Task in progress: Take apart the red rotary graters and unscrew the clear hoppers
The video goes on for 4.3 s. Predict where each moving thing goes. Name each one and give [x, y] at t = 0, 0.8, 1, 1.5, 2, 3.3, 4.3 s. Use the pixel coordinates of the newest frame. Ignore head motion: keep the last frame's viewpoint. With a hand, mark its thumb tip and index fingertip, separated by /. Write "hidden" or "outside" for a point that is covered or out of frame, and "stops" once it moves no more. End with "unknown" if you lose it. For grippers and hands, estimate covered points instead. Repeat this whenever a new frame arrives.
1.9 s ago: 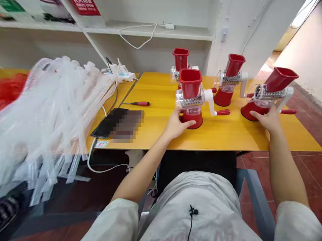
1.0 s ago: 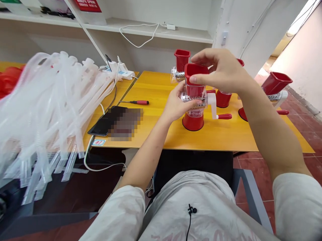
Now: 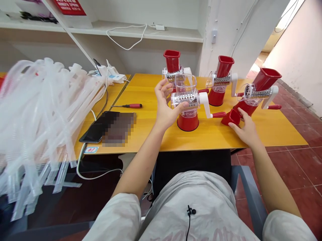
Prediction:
white crank with red grip: [207, 108] [207, 109] [206, 110] [202, 118] [203, 118] [214, 116] [219, 119]
metal grating drum: [185, 100] [185, 99] [184, 100] [178, 102] [178, 102] [174, 104] [259, 120]
left hand: [185, 104]/[167, 81] [180, 106]/[180, 109] [179, 105]/[179, 107] [172, 105]/[172, 107] [171, 104]/[172, 107] [176, 107]/[172, 106] [197, 130]/[186, 123]
right hand: [229, 122]/[237, 108] [205, 97]/[202, 106] [204, 102]/[201, 109] [200, 108]/[193, 116] [202, 112]/[195, 116] [209, 120]/[214, 114] [248, 123]/[264, 112]

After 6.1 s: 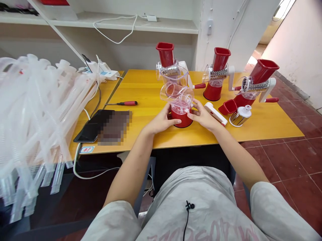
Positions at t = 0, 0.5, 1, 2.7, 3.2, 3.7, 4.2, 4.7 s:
clear plastic hopper: [178, 96] [179, 99] [178, 95] [201, 113] [197, 112] [200, 112] [183, 112] hidden
red grater base: [182, 118] [184, 119] [182, 118] [154, 103] [127, 82] [125, 83] [121, 84] [121, 84]
left hand: [182, 122]/[179, 102] [191, 115]/[177, 105] [194, 114]/[179, 105] [160, 109]/[145, 91] [138, 81]/[119, 71] unknown
right hand: [185, 113]/[188, 99] [190, 114]/[191, 100] [171, 107]/[185, 87] [201, 123]/[207, 106] [197, 124]/[204, 104] [199, 122]/[206, 102] [186, 121]/[188, 104] [176, 129]/[173, 113]

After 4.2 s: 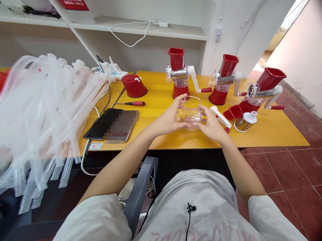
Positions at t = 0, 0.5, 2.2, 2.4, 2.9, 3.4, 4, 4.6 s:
red food pusher: [233, 112] [233, 112] [233, 112] [233, 112] [233, 112] [233, 112] [233, 112] [224, 114]
white crank with red grip: [221, 118] [221, 118] [221, 118] [214, 119] [210, 113] [186, 88] [172, 83] [172, 83]
clear plastic hopper: [191, 114] hidden [157, 77] stops
red food pusher: hidden hidden hidden [176, 58] [159, 62] [142, 82] [143, 84] [145, 83]
white crank with red grip: [195, 82] [195, 82] hidden [195, 82] [184, 88] [178, 109] [178, 109] [180, 107]
metal grating drum: [179, 75] [179, 75] hidden [182, 75] [166, 81] [154, 103] stops
clear plastic hopper: [178, 73] [178, 73] hidden [181, 78] [167, 84] [155, 106] [157, 107] [158, 106]
red grater base: [181, 92] [181, 92] hidden [182, 93] [171, 102] [162, 121] stops
right hand: [192, 124]/[195, 107] [182, 131]/[180, 115] [218, 134]/[219, 127] [217, 127]/[218, 117] [212, 122]/[216, 117] [187, 96]/[192, 92] [180, 87]/[182, 82] [216, 114]/[219, 108]

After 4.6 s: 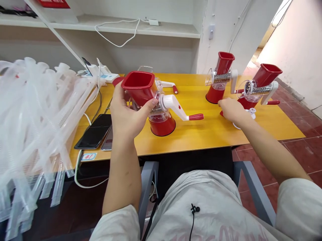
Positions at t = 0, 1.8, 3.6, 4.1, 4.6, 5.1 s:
red food pusher: [223, 113] [174, 89] stops
red food pusher: [140, 86] [150, 88] [175, 100] stops
white crank with red grip: [178, 109] [184, 110] [217, 115] [217, 115] [217, 117] [215, 118]
metal grating drum: [153, 106] [157, 108] [196, 109] stops
clear plastic hopper: [155, 110] [158, 107] [196, 104] stops
red grater base: [163, 125] [168, 127] [194, 130] stops
left hand: [160, 102]/[140, 81] [166, 115]/[151, 94] [178, 109]/[171, 93] [177, 108]/[166, 94] [190, 118]/[189, 120] [191, 117]/[187, 120]
right hand: [215, 114]/[217, 107] [191, 90]/[191, 96] unknown

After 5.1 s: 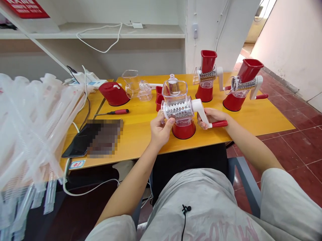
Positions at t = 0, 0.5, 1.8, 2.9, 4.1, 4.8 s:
white crank with red grip: [203, 116] [203, 114] hidden [205, 113] [186, 143] [156, 132]
metal grating drum: [177, 109] [176, 109] [145, 120] [139, 104] [135, 102] [135, 102]
left hand: [174, 117]/[174, 120] [174, 118]/[174, 120] [138, 108]/[132, 113] [146, 107]/[134, 99] [156, 147]/[155, 147] [147, 148]/[153, 141]

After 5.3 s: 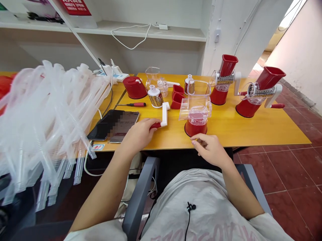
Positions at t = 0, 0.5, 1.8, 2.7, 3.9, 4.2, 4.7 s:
white crank with red grip: [165, 116] hidden [167, 104] stops
clear plastic hopper: [197, 104] [197, 104] [197, 103] [198, 104] [154, 115] [151, 114] [152, 111]
red grater base: [196, 128] [196, 128] [197, 129] [199, 129] [197, 125] [197, 126] [180, 114]
right hand: [191, 142]/[189, 143] [207, 137]/[206, 138] [204, 117]/[200, 114] [203, 117]/[199, 115] [204, 118]/[199, 113] [196, 135]/[198, 110] [178, 124]/[182, 100]

